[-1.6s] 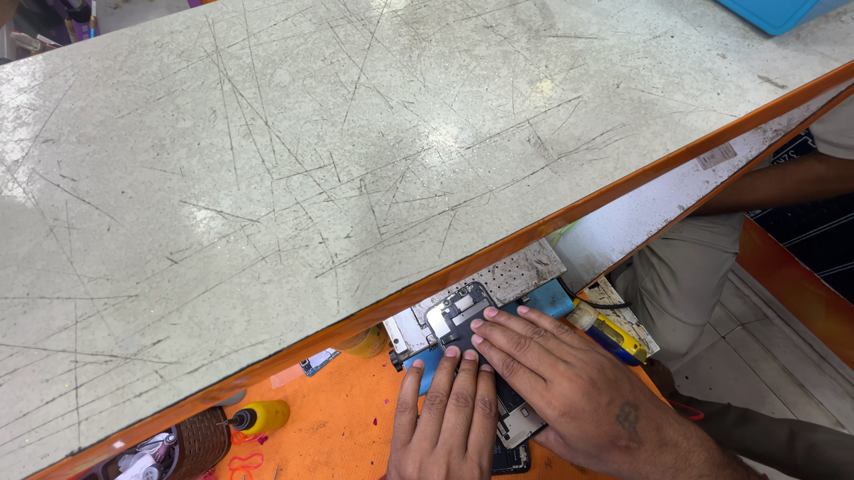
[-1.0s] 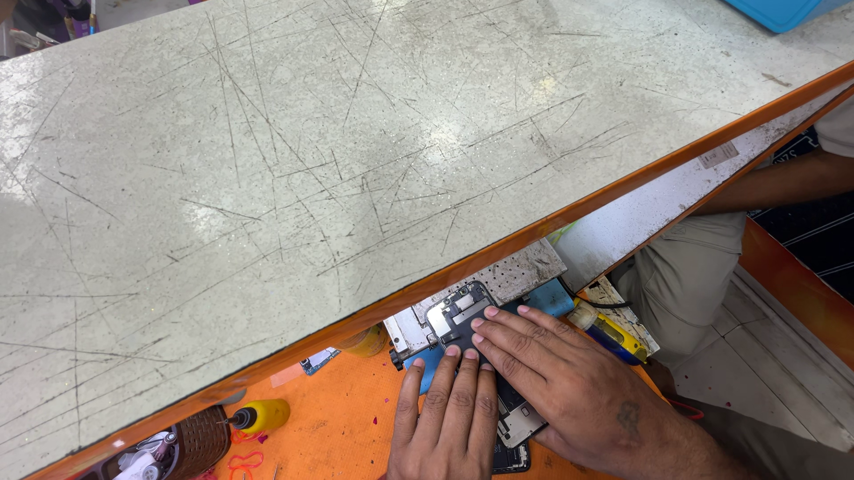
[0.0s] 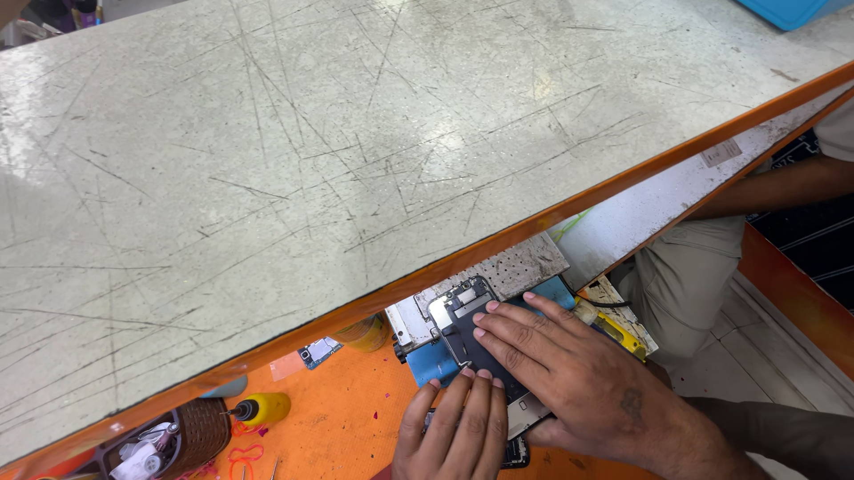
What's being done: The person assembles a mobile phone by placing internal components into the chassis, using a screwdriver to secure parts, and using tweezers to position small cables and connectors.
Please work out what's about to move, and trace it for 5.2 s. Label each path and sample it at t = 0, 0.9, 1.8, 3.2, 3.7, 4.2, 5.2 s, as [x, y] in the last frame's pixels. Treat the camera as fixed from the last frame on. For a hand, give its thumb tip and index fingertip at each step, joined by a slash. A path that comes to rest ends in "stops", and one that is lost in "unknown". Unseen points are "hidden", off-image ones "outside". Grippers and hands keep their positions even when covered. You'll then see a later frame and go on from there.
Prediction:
left hand: [490, 400]/[493, 380] [482, 392]/[486, 379] [489, 401]/[492, 386] [483, 383]/[483, 365] [485, 406]/[489, 390] stops
right hand: [514, 440]/[479, 333] [473, 308]/[464, 287] [467, 313]/[461, 278] [464, 295]/[463, 276] [481, 314]/[475, 285] [480, 312]/[476, 287] [487, 318]/[475, 302]

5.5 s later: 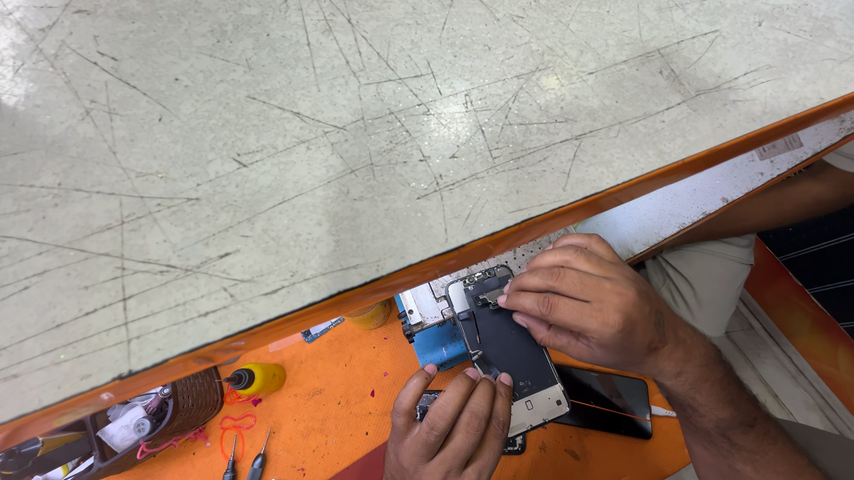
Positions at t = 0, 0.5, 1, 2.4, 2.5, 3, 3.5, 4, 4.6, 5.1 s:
phone screen assembly with black back: [508, 349] [508, 350] [508, 350] [505, 347] [503, 348] [500, 347] [511, 329] [506, 326] [535, 354] outside
left hand: [501, 394]/[505, 380] [502, 395]/[508, 380] [502, 395]/[507, 379] [501, 397]/[504, 379] [500, 397]/[503, 379] [496, 401]/[497, 376] [479, 417]/[479, 386] outside outside outside
right hand: [517, 327]/[505, 304] [506, 303]/[499, 276] [487, 291]/[484, 274] [504, 274]/[491, 259] [508, 281]/[509, 263] [565, 405]/[500, 338] [538, 386]/[497, 316] [544, 379]/[494, 311] [574, 387]/[533, 341] outside

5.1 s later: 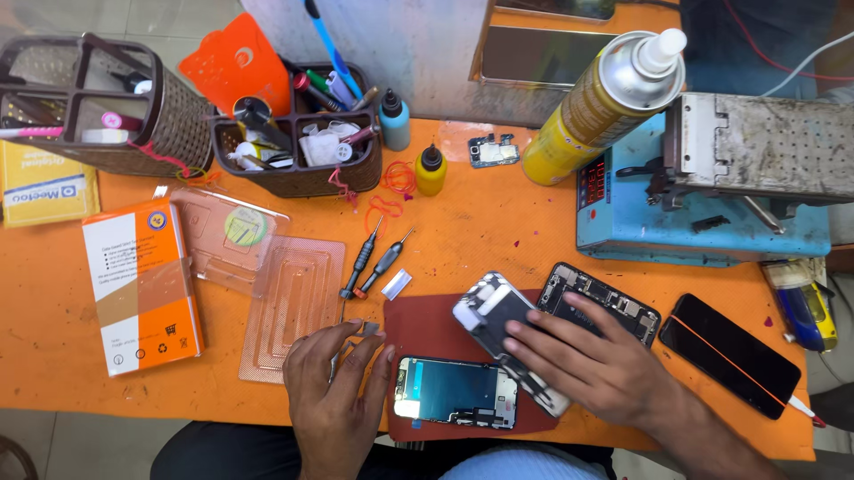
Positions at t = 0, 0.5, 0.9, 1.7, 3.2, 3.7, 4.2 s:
phone screen assembly with black back: [512, 341] [496, 327] [498, 323] [496, 324] stops
dark metal tweezers: hidden hidden hidden hidden [178, 160] [214, 142] [208, 140]
left hand: [390, 353]/[376, 335] [360, 357]/[347, 337] [336, 367]/[322, 350] [319, 312]/[295, 291] [127, 162]/[127, 144] [176, 146]/[180, 137] [199, 159]/[208, 160]
right hand: [542, 367]/[513, 338] [541, 348]/[493, 327] [554, 348]/[495, 325] [520, 360]/[498, 306] [525, 362]/[489, 309] [520, 360]/[489, 308] [518, 356]/[488, 310]

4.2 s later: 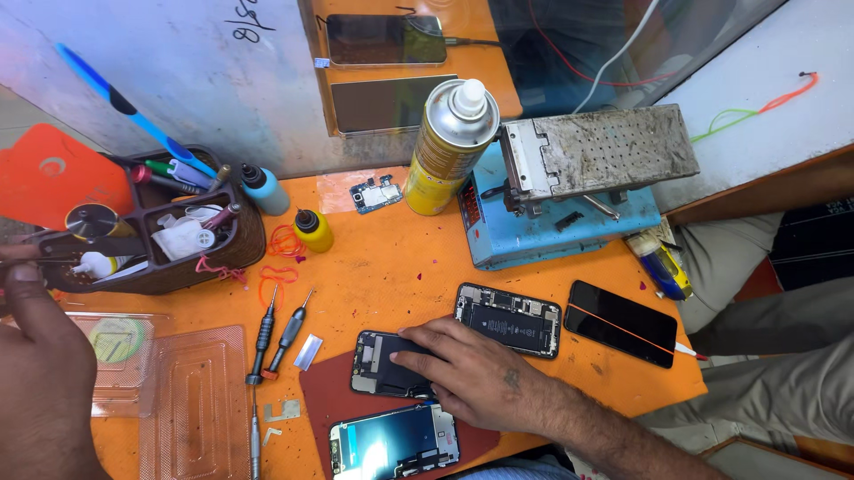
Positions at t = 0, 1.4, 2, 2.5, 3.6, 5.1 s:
phone screen assembly with black back: [403, 365] [412, 385] [410, 380] [415, 382] [419, 389] [411, 391]
long silver tweezers: outside outside outside outside [295, 472] [374, 479]
left hand: [28, 284]/[43, 280] outside outside outside [315, 471]/[285, 470] [373, 416]/[357, 415]
right hand: [436, 389]/[396, 353] [414, 382]/[394, 338] [412, 388]/[389, 337] [417, 392]/[393, 343] [407, 379]/[379, 364] [408, 384]/[379, 374]

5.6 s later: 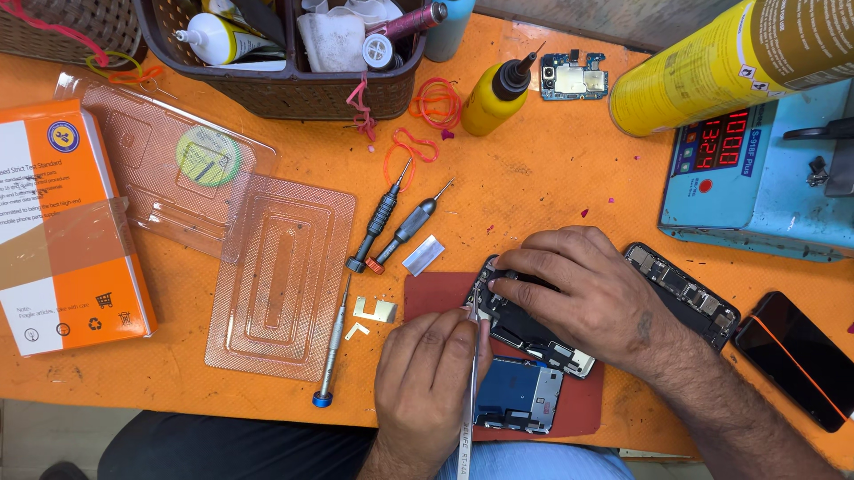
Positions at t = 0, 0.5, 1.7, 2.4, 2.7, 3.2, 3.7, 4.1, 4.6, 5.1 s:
long silver tweezers: [471, 391] [475, 390] [478, 401] [439, 383] [442, 382] [459, 399] [434, 385] [412, 378] [387, 377] [352, 393]
left hand: [483, 327]/[469, 319] [483, 325]/[473, 317] [490, 333]/[480, 334] [473, 322]/[463, 311] [474, 323]/[464, 313] [477, 329]/[472, 324] [471, 319]/[459, 305] [449, 325]/[442, 305] [439, 341]/[432, 315] [393, 350]/[371, 326]
right hand: [529, 309]/[501, 282] [529, 307]/[503, 282] [529, 306]/[503, 279] [526, 307]/[502, 281] [528, 307]/[502, 282] [527, 308]/[501, 283] [531, 311]/[502, 284] [528, 306]/[504, 281] [512, 328]/[516, 251] [498, 339]/[509, 240]

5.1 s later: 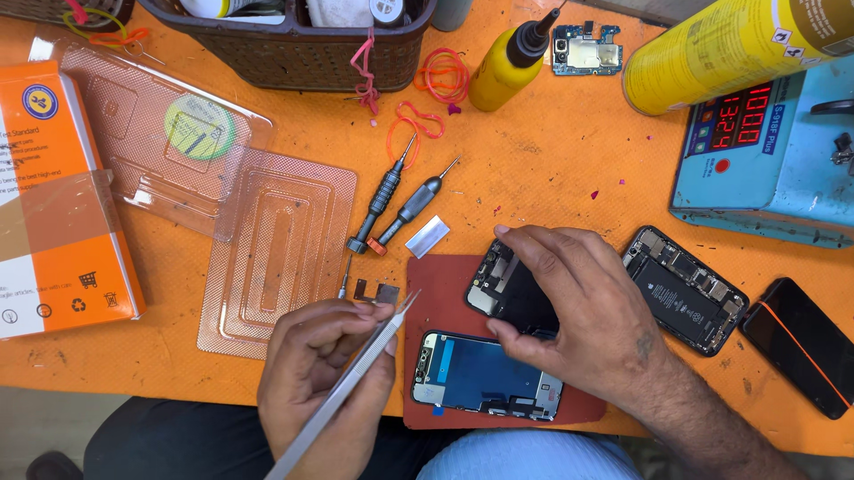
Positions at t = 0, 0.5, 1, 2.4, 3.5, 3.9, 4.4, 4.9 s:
long silver tweezers: [344, 387] [333, 389] [306, 368] [363, 344] [390, 292] [388, 264] [387, 259] [377, 267]
left hand: [387, 343]/[364, 319] [373, 338]/[351, 315] [365, 332]/[348, 319] [409, 311]/[396, 291] [443, 277]/[436, 261] [439, 272]/[432, 257] stops
right hand: [494, 332]/[505, 230] [496, 339]/[490, 241] [623, 316]/[662, 216] [510, 305]/[469, 267] [507, 298]/[496, 265] stops

